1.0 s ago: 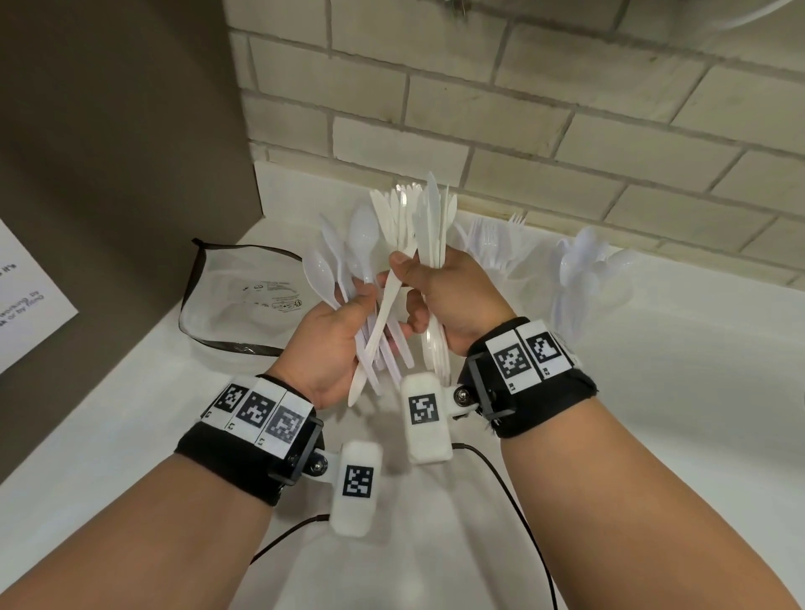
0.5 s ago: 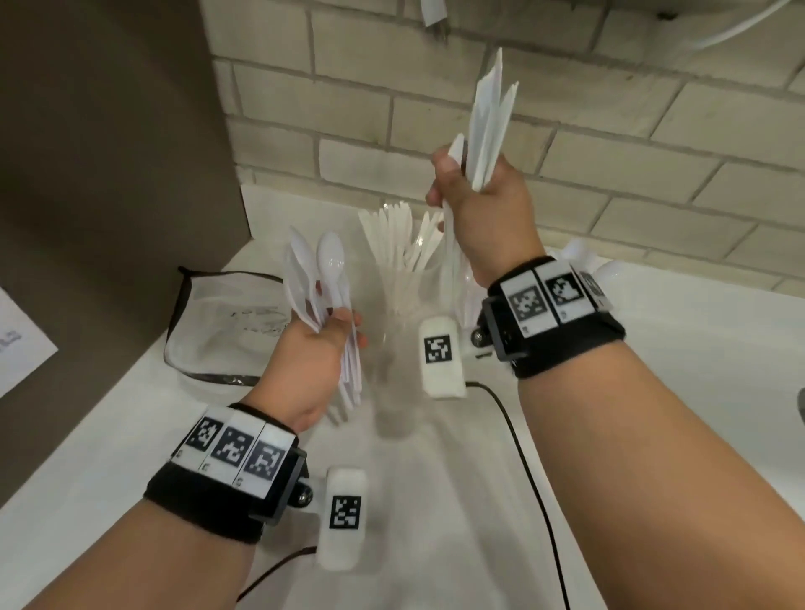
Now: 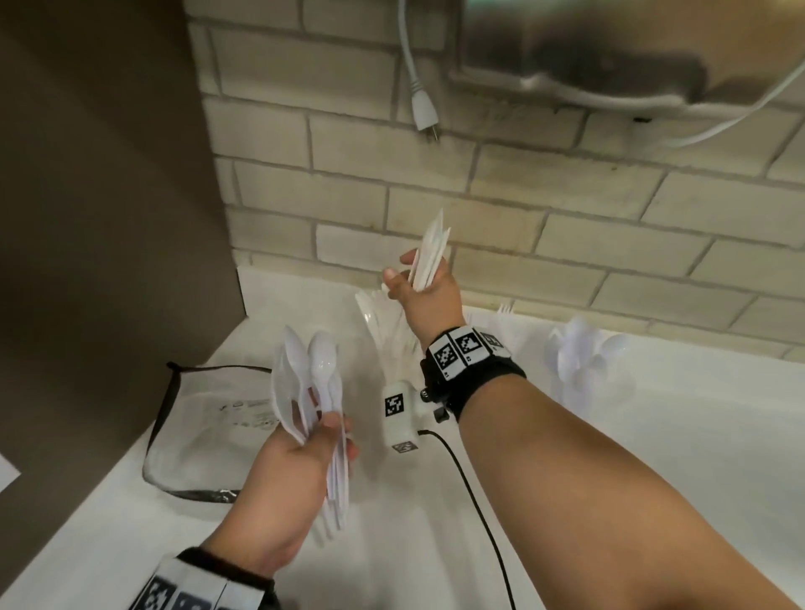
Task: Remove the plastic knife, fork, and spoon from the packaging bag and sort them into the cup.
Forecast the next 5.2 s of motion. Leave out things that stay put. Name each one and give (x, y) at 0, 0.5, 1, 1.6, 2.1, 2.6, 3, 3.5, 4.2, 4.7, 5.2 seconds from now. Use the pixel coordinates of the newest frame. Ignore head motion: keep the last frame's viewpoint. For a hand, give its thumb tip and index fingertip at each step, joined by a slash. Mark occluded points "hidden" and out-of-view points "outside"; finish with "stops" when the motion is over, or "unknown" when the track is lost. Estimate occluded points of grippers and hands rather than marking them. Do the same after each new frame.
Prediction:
bunch of white plastic forks: hidden hidden hidden hidden hidden (412, 388) (413, 394) (434, 359) (544, 285) hidden hidden
bunch of white plastic spoons: (320, 415) (340, 416) (375, 435) (363, 439) (383, 430) (383, 437) (390, 446) (392, 449) (375, 442) (386, 449) (399, 466)
left hand: (331, 414)/(352, 431) (357, 415)/(374, 418) (397, 433)/(416, 430) (384, 431)/(399, 421) (390, 448)/(385, 411) (394, 447)/(391, 408) (410, 450)/(411, 455) (408, 455)/(410, 435) (408, 435)/(397, 429) (411, 424)/(418, 426) (429, 432)/(444, 448)
right hand: (387, 269)/(402, 257) (399, 278)/(401, 261) (393, 397)/(393, 404) (414, 376)/(420, 412) (415, 390)/(413, 348) (374, 394)/(395, 363) (392, 377)/(403, 379) (424, 330)/(428, 330) (523, 279)/(525, 262) (495, 317)/(480, 310) (405, 363)/(383, 352)

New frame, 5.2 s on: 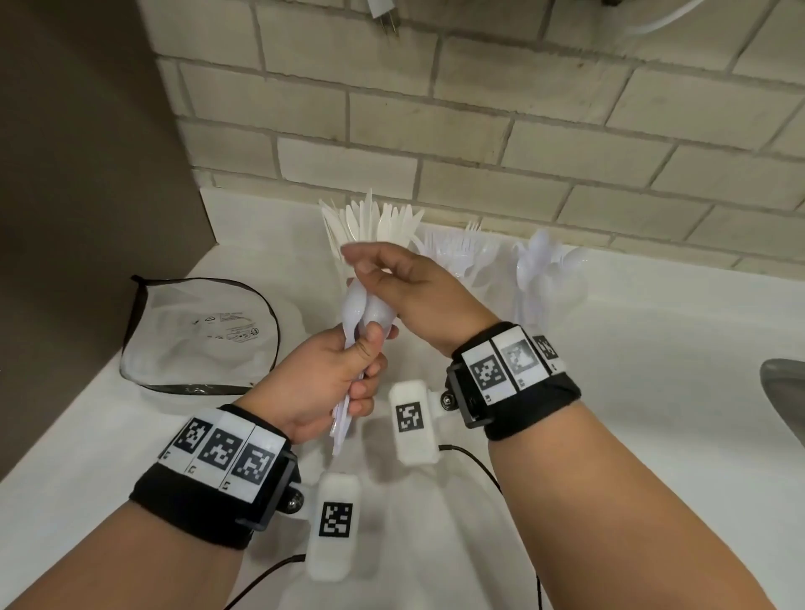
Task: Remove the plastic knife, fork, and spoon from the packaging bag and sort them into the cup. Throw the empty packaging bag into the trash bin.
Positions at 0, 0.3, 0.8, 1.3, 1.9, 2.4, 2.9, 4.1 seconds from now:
bunch of white plastic spoons: (356, 352) (348, 365) (389, 338) (518, 246) hidden hidden hidden hidden
clear packaging bag with black trim: (201, 336) (201, 336) (201, 336) (201, 336) (201, 336) (372, 316) (380, 323) (364, 357)
left hand: (381, 319)/(399, 339) (393, 334)/(383, 345) (397, 354)/(394, 369) (388, 346)/(364, 293) (342, 366)/(308, 335) (380, 322)/(358, 257) (276, 254)/(230, 220) (340, 309)/(384, 326)
right hand: (359, 259)/(340, 251) (381, 265)/(357, 266) (389, 297)/(390, 277) (530, 207)/(555, 167) (558, 261)/(567, 248) (388, 353)/(400, 270) (523, 267)/(508, 261) (383, 347)/(412, 349)

